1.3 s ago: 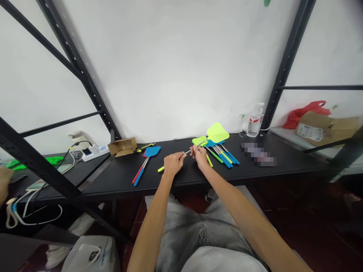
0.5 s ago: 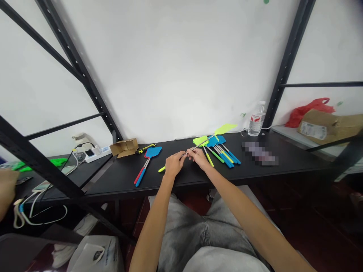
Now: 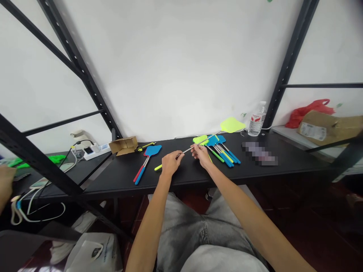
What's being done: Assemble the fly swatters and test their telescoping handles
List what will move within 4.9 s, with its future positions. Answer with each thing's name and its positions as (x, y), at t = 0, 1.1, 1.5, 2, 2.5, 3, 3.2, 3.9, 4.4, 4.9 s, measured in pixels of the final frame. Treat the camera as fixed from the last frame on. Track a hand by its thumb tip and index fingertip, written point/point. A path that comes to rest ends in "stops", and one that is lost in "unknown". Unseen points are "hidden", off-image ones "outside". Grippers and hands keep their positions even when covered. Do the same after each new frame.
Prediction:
yellow-green telescoping fly swatter: (200, 144) (196, 145) (196, 146) (194, 146) (191, 147) (183, 149) (175, 152) (181, 151) (181, 149) (192, 149)
left hand: (183, 154)/(183, 153) (167, 153)/(169, 152) (174, 153)/(176, 152) (163, 153)/(167, 151) (161, 154)/(164, 152) (156, 157)/(160, 154) (150, 159)/(153, 156) (160, 157)/(165, 155) (167, 154)/(172, 152) (174, 154)/(174, 153)
right hand: (193, 144)/(191, 148) (202, 140)/(199, 144) (196, 142)/(194, 147) (203, 139)/(199, 145) (209, 138)/(204, 144) (211, 138)/(204, 142) (212, 138)/(204, 143) (217, 138)/(209, 144) (208, 138)/(202, 144) (221, 138)/(212, 144)

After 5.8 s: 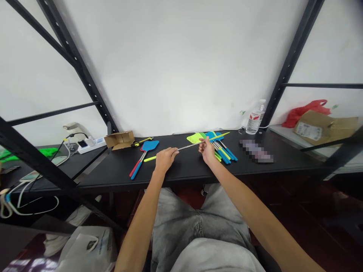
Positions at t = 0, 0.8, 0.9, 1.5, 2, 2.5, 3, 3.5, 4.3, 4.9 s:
yellow-green telescoping fly swatter: (187, 147) (193, 145) (193, 144) (196, 145) (194, 145) (193, 145) (199, 141) (200, 139) (206, 147) (206, 147)
left hand: (178, 152)/(178, 149) (177, 152)/(176, 151) (179, 152)/(177, 151) (180, 154)/(178, 151) (177, 153)/(177, 153) (180, 153)/(180, 153) (190, 152)/(192, 148) (189, 155)/(190, 157) (185, 153)/(186, 155) (148, 155)/(148, 156)
right hand: (207, 135)/(200, 140) (207, 136)/(201, 143) (203, 138)/(197, 144) (211, 135)/(203, 140) (206, 137)/(200, 143) (200, 139)/(193, 144) (190, 147)/(186, 147) (198, 140)/(197, 147) (191, 149)/(190, 145) (185, 150)/(185, 148)

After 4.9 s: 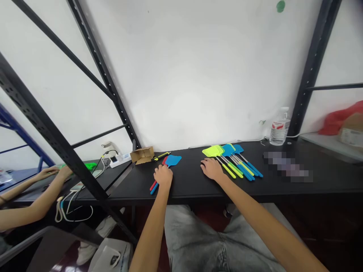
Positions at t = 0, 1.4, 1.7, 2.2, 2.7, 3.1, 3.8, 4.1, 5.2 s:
blue telescoping fly swatter: (165, 172) (201, 160) (207, 155) (193, 151) (200, 151) (201, 154) (205, 156) (204, 155) (202, 159)
left hand: (166, 169)/(166, 170) (202, 162)/(202, 159) (201, 163)/(200, 162) (193, 158)/(192, 158) (195, 160)/(197, 161) (195, 160)/(198, 164) (197, 162)/(198, 161) (187, 161)/(189, 161) (179, 165)/(181, 164)
right hand: (202, 164)/(201, 161) (204, 156)/(202, 157) (212, 150)/(209, 151) (203, 157)/(200, 157) (204, 156)/(201, 156) (205, 156)/(202, 156) (208, 153)/(206, 154) (213, 150)/(213, 152) (216, 148)/(210, 152)

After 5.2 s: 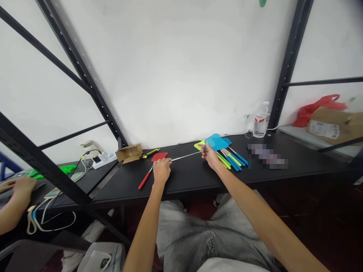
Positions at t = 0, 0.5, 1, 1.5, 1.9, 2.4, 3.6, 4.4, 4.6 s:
blue telescoping fly swatter: (192, 154) (194, 152) (195, 153) (195, 153) (195, 154) (194, 152) (200, 149) (204, 146) (204, 147)
left hand: (169, 162)/(171, 160) (175, 162)/(177, 160) (175, 163)/(178, 161) (181, 162)/(183, 162) (186, 161)/(189, 160) (187, 159)/(189, 157) (189, 159)/(190, 159) stops
right hand: (205, 142)/(199, 146) (209, 140)/(203, 144) (207, 140)/(203, 146) (201, 144)/(195, 149) (197, 148)/(191, 153) (195, 149)/(196, 150) (197, 149)/(194, 153) (196, 152)/(194, 154) (194, 153)/(193, 157)

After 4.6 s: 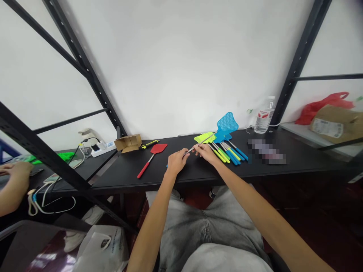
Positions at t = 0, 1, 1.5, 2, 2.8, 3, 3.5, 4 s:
blue telescoping fly swatter: (204, 141) (210, 138) (211, 139) (213, 139) (211, 139) (211, 139) (210, 140) (206, 143)
left hand: (189, 155)/(188, 151) (189, 155)/(189, 152) (188, 152)/(188, 153) (180, 150)/(181, 150) (187, 152)/(187, 151) (187, 152)/(187, 151) (179, 151)/(180, 152) (173, 152)/(174, 151)
right hand: (194, 146)/(192, 149) (195, 145)/(193, 148) (195, 145)/(194, 148) (201, 140)/(201, 145) (197, 144)/(195, 146) (195, 146)/(193, 147) (200, 141)/(199, 144) (213, 135)/(204, 140)

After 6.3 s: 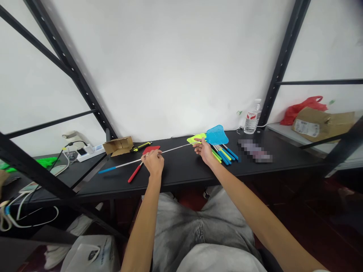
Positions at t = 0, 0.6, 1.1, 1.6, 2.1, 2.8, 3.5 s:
blue telescoping fly swatter: (166, 152) (169, 154) (165, 157) (162, 159) (172, 153) (172, 151) (181, 154)
left hand: (158, 156)/(162, 153) (173, 154)/(173, 154) (174, 153)/(173, 153) (174, 153)/(173, 153) (172, 155)/(170, 154) (177, 151)/(175, 152) (189, 150)/(186, 149)
right hand: (203, 136)/(195, 140) (206, 136)/(199, 142) (209, 135)/(202, 142) (199, 138)/(200, 147) (212, 134)/(207, 140) (207, 135)/(203, 139) (202, 136)/(198, 140)

